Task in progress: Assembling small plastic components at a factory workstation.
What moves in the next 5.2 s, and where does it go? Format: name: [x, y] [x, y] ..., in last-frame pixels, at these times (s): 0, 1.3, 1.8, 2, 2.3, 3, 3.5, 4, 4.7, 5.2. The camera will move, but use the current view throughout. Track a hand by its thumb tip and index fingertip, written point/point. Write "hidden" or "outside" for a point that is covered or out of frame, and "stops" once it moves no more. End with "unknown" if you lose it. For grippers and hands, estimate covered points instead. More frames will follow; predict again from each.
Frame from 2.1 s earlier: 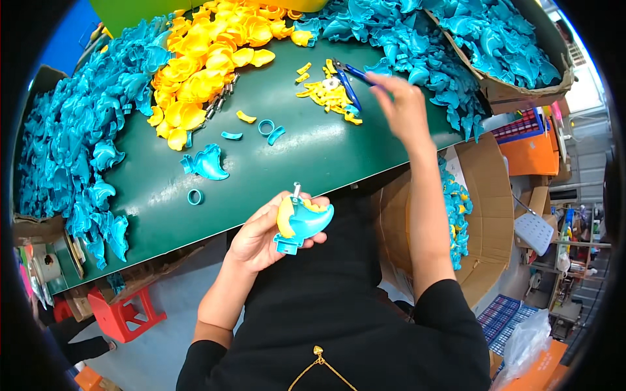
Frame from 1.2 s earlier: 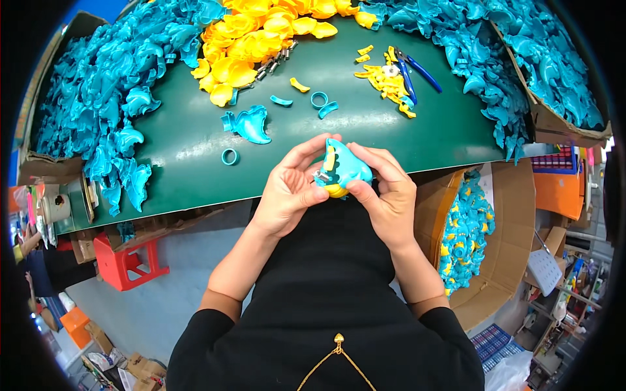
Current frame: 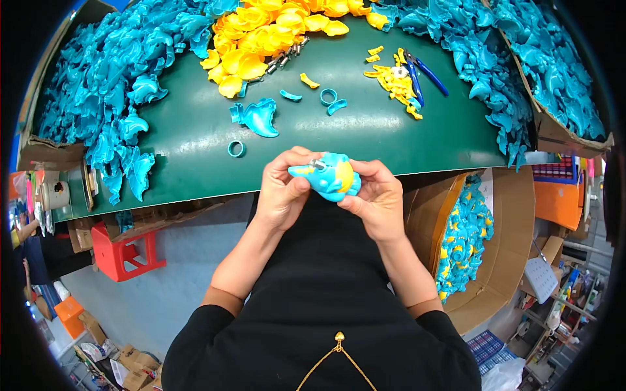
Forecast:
curved teal strip: [337, 107] [337, 107] [329, 101] [305, 100] stops
curved yellow strip: [309, 81] [309, 81] [309, 81] [300, 76] [292, 72] stops
teal shell half: hidden hidden hidden [179, 87] [167, 81] [325, 132] [338, 136] [349, 152] [347, 148] [329, 154]
small yellow teeth piece: hidden hidden hidden hidden hidden [364, 121] [379, 118] [383, 128] [353, 146] [340, 163]
left hand: [307, 190]/[311, 158] [145, 103]/[134, 81] [188, 98]/[174, 61] [183, 106]/[172, 69] [169, 87]/[151, 76] [318, 156]/[308, 154] [331, 171]/[336, 146] [328, 174]/[337, 165] [337, 169]/[344, 158] [326, 173]/[331, 155]
right hand: [338, 205]/[346, 162] [486, 207]/[489, 197] [335, 104]/[336, 99] [308, 100]/[307, 85] [367, 36]/[375, 34] [370, 126]/[369, 119] [377, 125]/[377, 110] [387, 139]/[387, 132] [369, 150]/[371, 147] [305, 51]/[304, 45]

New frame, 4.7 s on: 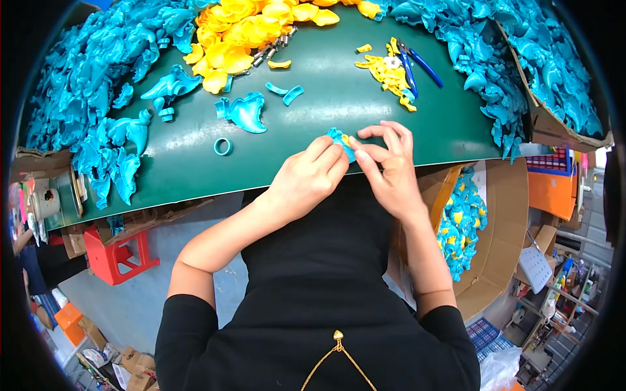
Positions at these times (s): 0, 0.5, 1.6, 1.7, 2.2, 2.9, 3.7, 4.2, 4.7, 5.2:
teal shell half: [340, 143] [321, 150] [319, 165] [317, 164] [324, 156] [325, 152] [319, 150] [334, 189] [348, 197] [347, 169]
small yellow teeth piece: [346, 141] [333, 159] [325, 185] [323, 184] [331, 174] [334, 172] [333, 171] [352, 194] [352, 178] [343, 153]
metal spring pin: hidden hidden [335, 179] [334, 178] [347, 167] [349, 162] hidden hidden [335, 164] [321, 151]
yellow shell piece: [370, 9] [370, 9] [370, 9] [370, 9] [372, 10] [351, 118] [322, 140] [328, 169] [334, 195] [339, 183]
teal shell half: hidden hidden hidden hidden hidden hidden hidden hidden [472, 82] [440, 130]
left hand: [329, 165]/[337, 154] [319, 168]/[324, 151] [310, 183]/[318, 172] [309, 184]/[315, 173] [314, 179]/[324, 165] [312, 178]/[327, 160] [319, 173]/[327, 159] [277, 144]/[330, 176] [319, 175]/[352, 159] [324, 181]/[351, 140]
right hand: [363, 145]/[365, 141] [295, 43]/[294, 36] [339, 168]/[346, 168] [336, 179]/[342, 170] [376, 13]/[383, 8] [349, 120]/[340, 114] [332, 144]/[329, 134] [350, 178]/[335, 162] [474, 92]/[472, 71] [441, 145]/[451, 116]

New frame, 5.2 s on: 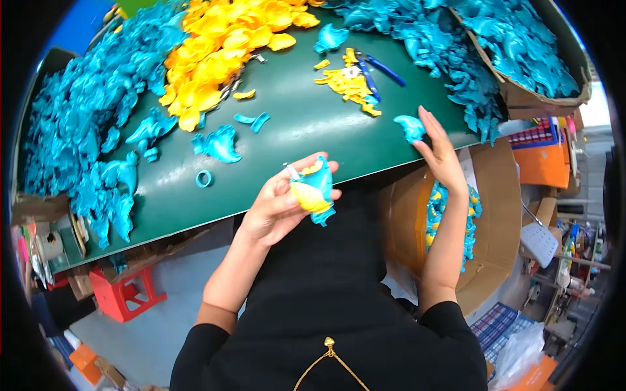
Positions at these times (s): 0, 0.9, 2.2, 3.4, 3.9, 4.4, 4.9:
teal plastic ring: [203, 179] [203, 179] [232, 187] hidden hidden hidden hidden
teal shell half: [317, 184] [303, 185] [309, 172] [305, 159] hidden hidden hidden
metal spring pin: [291, 171] hidden [340, 166] [324, 155] hidden hidden hidden
teal shell half: [410, 128] [320, 177] [309, 165] [303, 154] hidden hidden hidden
teal shell half: [152, 128] [152, 128] [152, 128] [152, 128] [160, 115] [147, 112] [296, 186]
left hand: [294, 199]/[320, 155] [313, 209]/[299, 145] [236, 189]/[230, 175] [298, 170]/[292, 158] [167, 128]/[163, 122] [152, 128]/[146, 126] [292, 206]/[288, 206]
right hand: [413, 142]/[418, 112] [320, 198]/[319, 160] [311, 189]/[313, 148] [312, 160]/[306, 155] [449, 181]/[452, 182] [248, 86]/[247, 79] [327, 189]/[325, 186]

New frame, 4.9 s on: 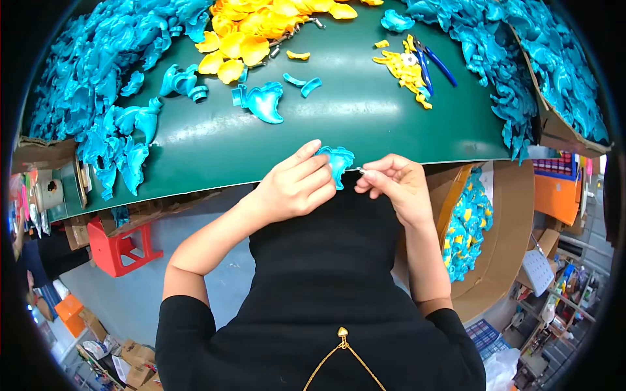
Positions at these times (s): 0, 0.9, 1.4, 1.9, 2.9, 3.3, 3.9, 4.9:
teal shell half: [335, 162] [334, 160] [356, 153] [355, 154] [347, 145] [332, 142] [329, 142] [334, 150]
metal spring pin: [360, 170] [348, 168] [357, 132] [354, 133] [361, 132] hidden hidden hidden
small yellow teeth piece: hidden hidden hidden [420, 116] [354, 150] [342, 160] stops
yellow shell piece: hidden hidden hidden hidden [340, 14] [336, 121] [335, 131] [335, 133]
left hand: [324, 183]/[322, 183] [327, 184]/[319, 186] [344, 174]/[350, 161] [344, 174]/[349, 161] [337, 165]/[341, 156] [324, 166]/[331, 154] [324, 164]/[331, 155] [326, 170]/[332, 154]
right hand: [367, 172]/[364, 169] [354, 168]/[354, 171] [411, 110]/[414, 105] [422, 122]/[422, 116] [343, 7]/[351, 4] [346, 116]/[349, 109] [338, 134]/[340, 123] [347, 142]/[346, 126]

